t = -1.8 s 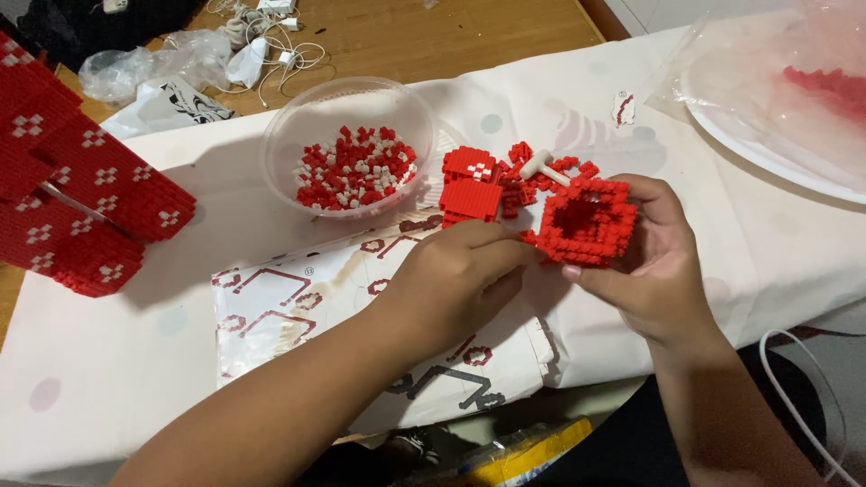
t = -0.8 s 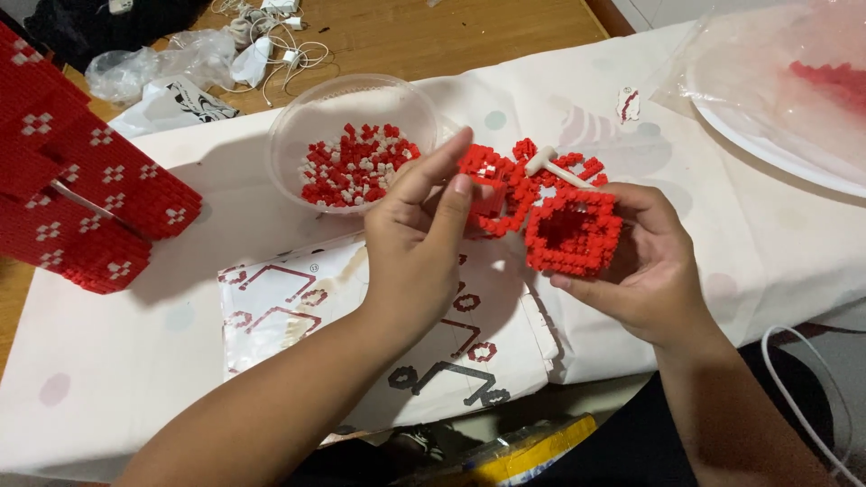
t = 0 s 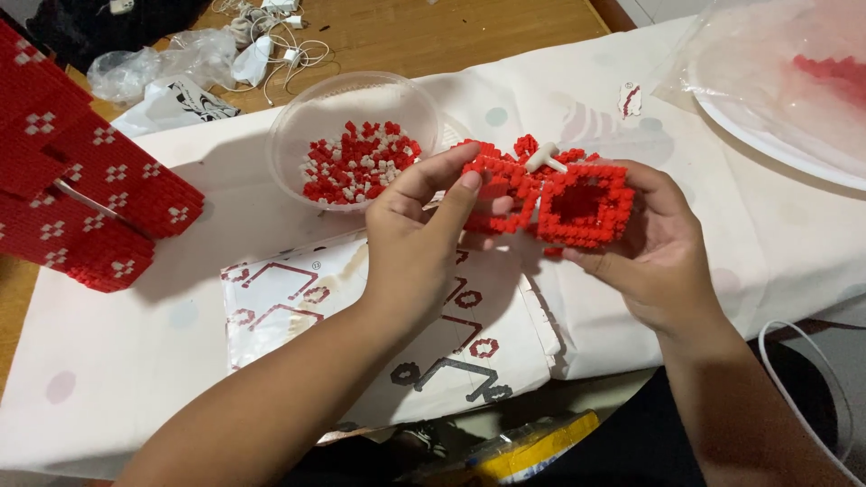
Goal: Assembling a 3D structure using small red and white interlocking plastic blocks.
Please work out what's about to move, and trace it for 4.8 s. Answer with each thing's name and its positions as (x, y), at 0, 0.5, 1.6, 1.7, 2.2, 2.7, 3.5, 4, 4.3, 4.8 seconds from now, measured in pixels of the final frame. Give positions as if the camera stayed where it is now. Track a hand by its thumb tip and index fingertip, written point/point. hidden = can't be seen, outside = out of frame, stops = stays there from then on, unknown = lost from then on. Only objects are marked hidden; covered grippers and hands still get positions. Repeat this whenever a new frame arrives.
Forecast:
hollow red block structure with white flower pattern: (585, 206) (586, 206) (595, 206) (593, 206) (584, 205) (586, 207) (584, 204) (585, 205) (587, 205) (689, 145)
thin open ring of red blocks: (498, 198) (493, 188) (499, 202) (499, 202) (496, 205) (497, 207) (497, 203) (498, 204) (497, 203) (512, 222)
left hand: (474, 178)/(476, 151) (518, 219)/(482, 155) (533, 241)/(486, 174) (531, 242)/(485, 175) (532, 244)/(489, 176) (533, 244)/(494, 179) (532, 240)/(501, 169) (531, 242)/(503, 172) (531, 238)/(501, 170) (511, 207)/(472, 200)
right hand: (566, 257)/(602, 172) (569, 255)/(604, 174) (576, 252)/(604, 166) (574, 253)/(599, 167) (574, 255)/(589, 170) (573, 257)/(589, 172) (571, 255)/(592, 169) (571, 255)/(591, 169) (572, 255)/(595, 167) (682, 178)/(702, 106)

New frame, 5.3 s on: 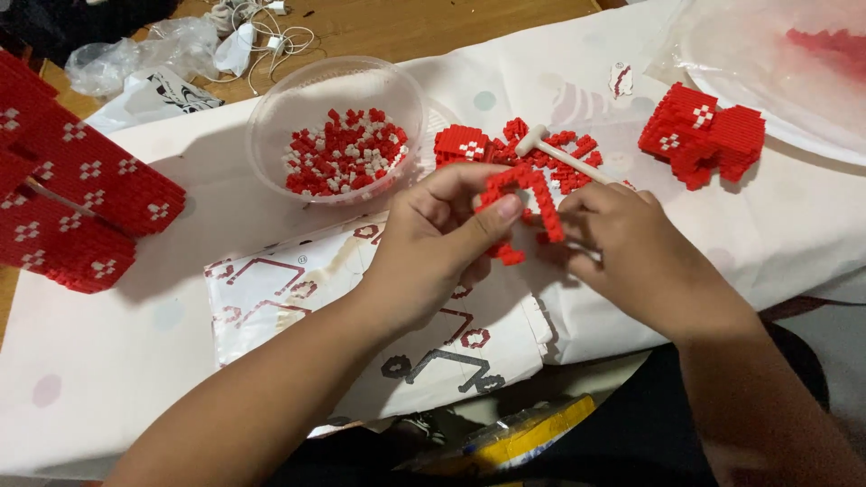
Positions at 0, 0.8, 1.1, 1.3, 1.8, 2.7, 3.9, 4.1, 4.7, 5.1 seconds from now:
thin open ring of red blocks: (520, 212) (501, 183) (505, 182) (506, 182) (513, 189) stops
small red block: (545, 239) (543, 246) (548, 223) (552, 220) (547, 225) stops
left hand: (512, 207)/(517, 183) (520, 232)/(499, 155) (503, 206)/(507, 185) (506, 209)/(514, 169) (516, 219)/(514, 185) (513, 220)/(508, 192) (513, 218)/(508, 191) (514, 217)/(509, 190) (516, 220)/(509, 192) (517, 221)/(506, 197)
right hand: (568, 261)/(563, 234) (544, 245)/(544, 218) (560, 222)/(561, 210) (560, 219)/(562, 192) (551, 229)/(568, 207) (550, 225)/(569, 206) (551, 225)/(570, 209) (550, 224)/(572, 208) (552, 223)/(571, 206) (552, 227)/(572, 215)

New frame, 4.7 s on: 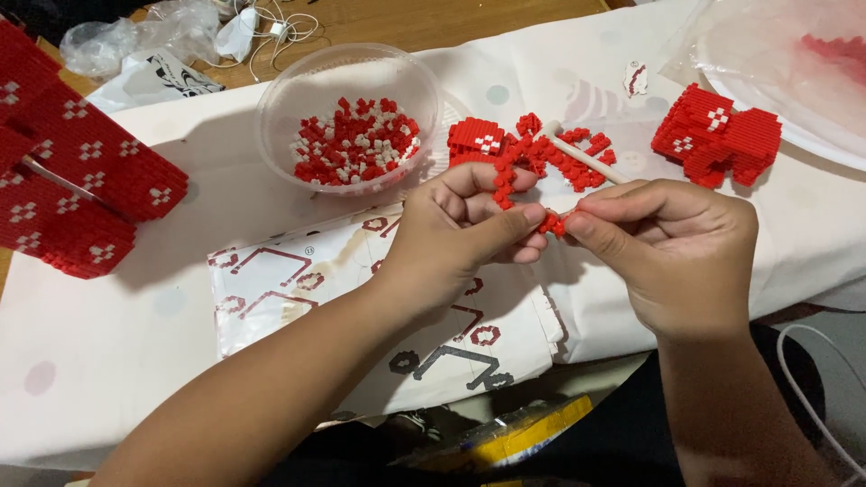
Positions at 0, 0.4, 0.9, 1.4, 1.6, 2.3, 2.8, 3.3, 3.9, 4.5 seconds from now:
thin open ring of red blocks: (533, 184) (534, 186) (534, 187) (536, 189) (535, 189) (548, 196) (568, 197) (549, 183) (544, 194) (540, 193)
left hand: (537, 217)/(528, 189) (537, 219)/(525, 194) (539, 220)/(523, 195) (541, 223)/(530, 199) (539, 223)/(529, 197) (539, 222)/(539, 181) (545, 228)/(550, 208) (546, 224)/(550, 240) (552, 235)/(549, 245) (552, 234)/(548, 246)
right hand: (571, 222)/(591, 205) (571, 226)/(592, 214) (571, 228)/(590, 216) (571, 225)/(591, 210) (570, 223)/(590, 209) (606, 210)/(601, 208) (585, 212)/(587, 211) (585, 215)/(589, 210) (578, 224)/(574, 226) (575, 224)/(577, 223)

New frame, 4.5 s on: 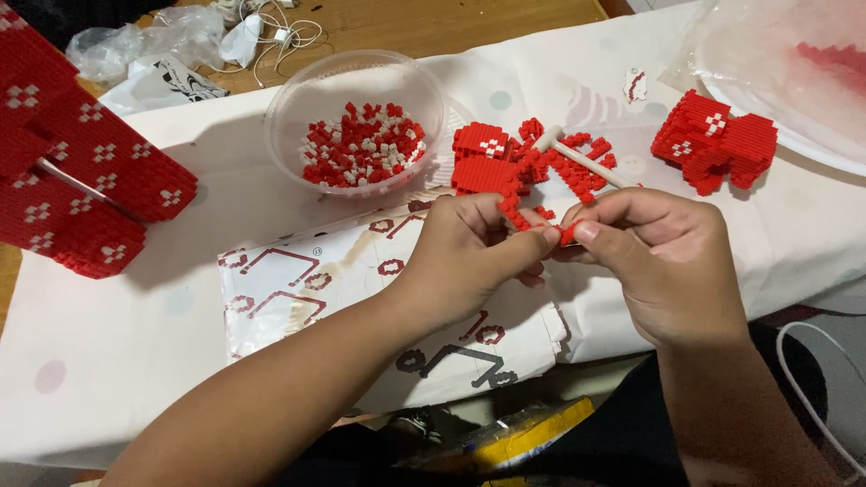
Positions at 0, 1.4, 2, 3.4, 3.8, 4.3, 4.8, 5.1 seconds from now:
hollow red block structure with white flower pattern: (713, 143) (719, 113) (620, 162) (579, 216) (579, 214) (577, 216) (587, 198) (606, 188)
thin open ring of red blocks: (544, 195) (536, 170) (530, 155) (571, 196) (573, 199) (572, 201) (559, 185) (538, 165)
left hand: (556, 233)/(552, 245) (499, 160)/(515, 174) (526, 183)/(510, 122) (580, 252)/(563, 149) (578, 253)/(555, 144) (579, 253)/(557, 148) (565, 241)/(500, 109) (550, 218)/(479, 95)
right hand: (578, 225)/(580, 224) (683, 154)/(739, 100) (592, 226)/(626, 147) (572, 274)/(571, 186) (577, 279)/(572, 187) (575, 281)/(572, 191) (589, 269)/(593, 173) (588, 258)/(601, 167)

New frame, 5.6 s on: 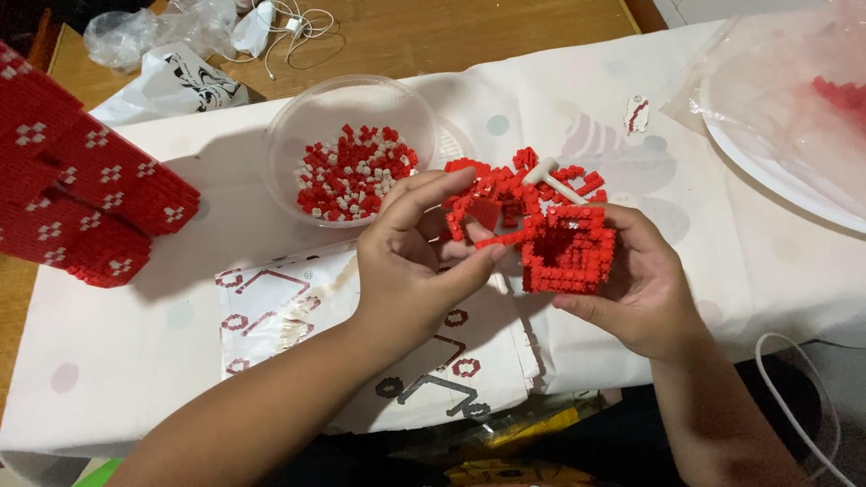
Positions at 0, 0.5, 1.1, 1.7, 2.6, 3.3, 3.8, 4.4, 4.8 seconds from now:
left hand: (497, 250)/(469, 175) (492, 243)/(460, 174) (492, 245)/(473, 176) (452, 225)/(474, 181) (449, 215)/(474, 186) (442, 239)/(470, 172) (435, 251)/(469, 171) stops
right hand: (558, 304)/(576, 217) (556, 308)/(580, 218) (561, 293)/(584, 210) (567, 281)/(586, 201) (560, 285)/(579, 207) stops

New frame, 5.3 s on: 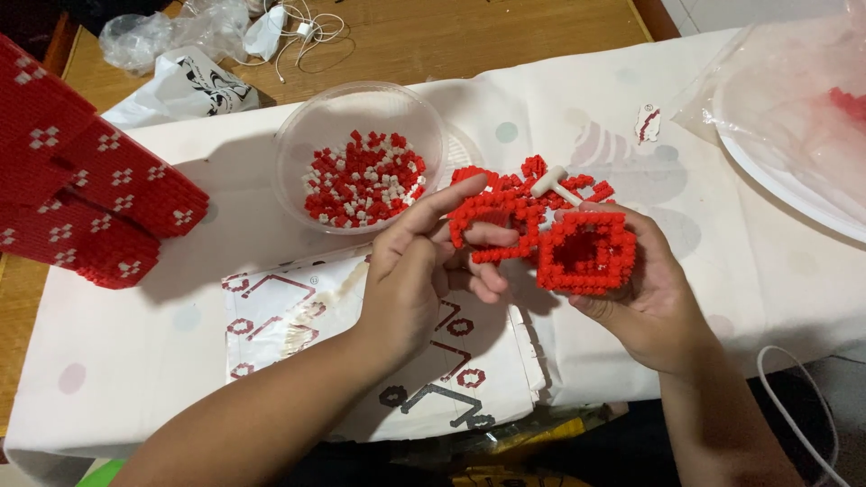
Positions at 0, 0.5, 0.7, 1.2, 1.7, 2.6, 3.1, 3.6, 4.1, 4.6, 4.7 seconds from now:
hollow red block structure with white flower pattern: (586, 252) (585, 253) (585, 254) (585, 254) (586, 255) (578, 260) (579, 259) (599, 239) (603, 259) (611, 244) (612, 248)
thin open ring of red blocks: (492, 227) (493, 227) (493, 227) (494, 227) (494, 227) (489, 230) (490, 230) (490, 220) (502, 243) (494, 238) (492, 234)
left hand: (449, 254)/(480, 180) (448, 248)/(483, 183) (446, 248)/(481, 182) (450, 248)/(483, 185) (451, 241)/(484, 191) (483, 239)/(486, 193) (500, 256)/(485, 192) (475, 257)/(480, 181) (505, 280)/(494, 201) (493, 267)/(487, 196) (488, 259)/(483, 193)
right hand: (570, 298)/(591, 217) (573, 299)/(590, 215) (572, 300)/(588, 217) (573, 300)/(589, 218) (575, 299)/(587, 219) (571, 305)/(583, 221) (570, 307)/(583, 221) (584, 287)/(604, 204) (589, 307)/(613, 222) (607, 296)/(623, 212) (622, 306)/(614, 212)

